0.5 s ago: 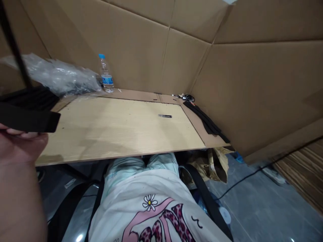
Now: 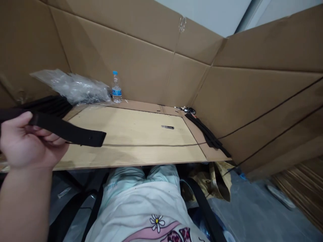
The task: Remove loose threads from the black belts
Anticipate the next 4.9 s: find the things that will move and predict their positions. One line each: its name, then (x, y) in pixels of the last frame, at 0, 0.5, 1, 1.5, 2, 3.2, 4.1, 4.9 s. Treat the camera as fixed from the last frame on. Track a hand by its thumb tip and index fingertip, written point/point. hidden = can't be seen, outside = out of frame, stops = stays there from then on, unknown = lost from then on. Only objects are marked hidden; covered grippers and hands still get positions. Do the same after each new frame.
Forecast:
black belt strap with wrapped middle: hidden (64, 117) (136, 138) (134, 139) (133, 134) (135, 134) (131, 135) (130, 134)
thin dark cord: hidden (132, 155) (132, 161) (131, 165) stops

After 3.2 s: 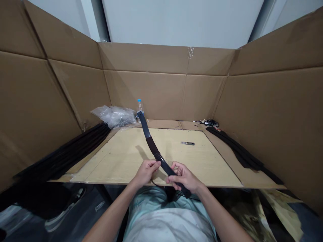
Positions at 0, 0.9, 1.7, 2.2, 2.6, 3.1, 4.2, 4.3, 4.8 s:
left hand: (162, 162)/(153, 172) (161, 161)/(154, 170) (163, 165)/(159, 171) (163, 165)/(154, 174) (164, 168)/(156, 176) (164, 168)/(161, 174) (164, 166)/(155, 175) (163, 165)/(157, 174) (166, 167)/(166, 170)
right hand: (169, 177)/(173, 171) (171, 167)/(171, 172) (170, 172)/(169, 170) (171, 170)/(173, 172) (169, 182)/(170, 175) (169, 177)/(165, 168) (170, 173)/(174, 173) (170, 171)/(172, 172) (167, 176)/(173, 172)

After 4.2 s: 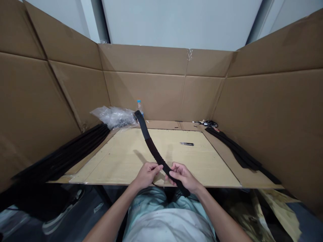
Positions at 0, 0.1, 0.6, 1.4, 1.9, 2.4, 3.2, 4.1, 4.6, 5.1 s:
black belt strap with wrapped middle: (155, 154) (153, 152) (155, 153) (158, 157) (161, 159) (163, 162) (156, 158) (150, 152) (147, 154) (150, 153)
left hand: (163, 166)/(154, 175) (162, 165)/(156, 175) (165, 168)/(166, 170) (172, 169)/(171, 175) (173, 171)/(171, 175) (174, 171)/(176, 171) (165, 166)/(164, 166) (159, 162)/(153, 165) (160, 164)/(159, 162) (160, 162)/(153, 165)
right hand: (169, 173)/(174, 173) (169, 171)/(172, 173) (167, 176)/(173, 172) (171, 166)/(175, 173) (171, 167)/(172, 172) (171, 165)/(179, 175) (170, 171)/(164, 164) (174, 172)/(166, 166) (171, 183)/(168, 176) (173, 170)/(174, 171)

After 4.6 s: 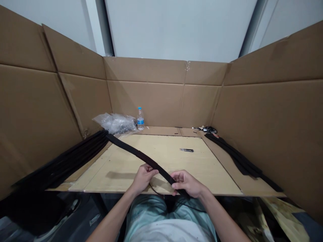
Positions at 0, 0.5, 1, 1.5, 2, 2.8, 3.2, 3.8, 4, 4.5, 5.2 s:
left hand: (160, 170)/(159, 169) (160, 169)/(154, 172) (158, 166)/(152, 171) (157, 166)/(152, 171) (157, 167)/(155, 167) (157, 167)/(152, 171) (159, 173)/(156, 173) (157, 167)/(151, 173) (157, 167)/(152, 172) (159, 170)/(156, 170) (160, 171)/(153, 172)
right hand: (172, 190)/(168, 184) (173, 177)/(174, 178) (173, 176)/(173, 176) (172, 179)/(167, 174) (172, 182)/(170, 181) (173, 185)/(171, 178) (171, 195)/(171, 186) (172, 179)/(174, 178) (173, 181)/(168, 174) (171, 191)/(170, 184) (172, 176)/(169, 174)

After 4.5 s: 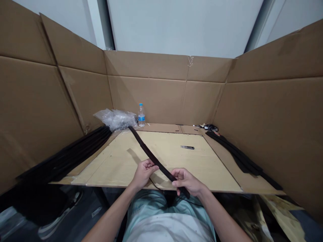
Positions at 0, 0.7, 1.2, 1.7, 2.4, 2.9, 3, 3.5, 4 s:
left hand: (160, 167)/(156, 166) (161, 167)/(154, 168) (161, 166)/(155, 170) (161, 167)/(157, 168) (161, 166)/(153, 171) (161, 170)/(159, 168) (161, 169)/(158, 170) (161, 170)/(158, 169) (162, 168)/(154, 172)
right hand: (172, 187)/(171, 180) (173, 173)/(170, 170) (170, 187)/(171, 178) (173, 180)/(170, 172) (173, 174)/(174, 174) (171, 187)/(168, 179) (171, 186)/(171, 178) (172, 182)/(168, 174) (171, 181)/(174, 176)

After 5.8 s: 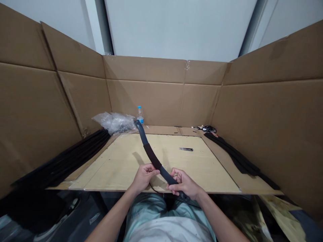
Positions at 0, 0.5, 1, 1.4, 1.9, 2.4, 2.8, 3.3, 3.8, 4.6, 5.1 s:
black belt strap with wrapped middle: (152, 157) (150, 157) (151, 157) (150, 161) (152, 155) (150, 157) (150, 160) (154, 165) (161, 161) stops
left hand: (161, 171)/(153, 175) (161, 172)/(159, 169) (161, 170)/(155, 174) (162, 175)/(160, 171) (161, 170)/(153, 175) (162, 175)/(158, 172) (162, 175)/(161, 175) (168, 181)/(166, 186) (169, 175)/(168, 174) (171, 175)/(168, 178) (167, 173)/(162, 177)
right hand: (169, 188)/(173, 178) (169, 184)/(165, 173) (170, 178)/(173, 176) (169, 191)/(164, 179) (170, 176)/(171, 176) (169, 187)/(164, 172) (166, 188)/(169, 181) (170, 195)/(168, 176) (171, 171)/(172, 175) (171, 168)/(174, 179) (171, 174)/(171, 179)

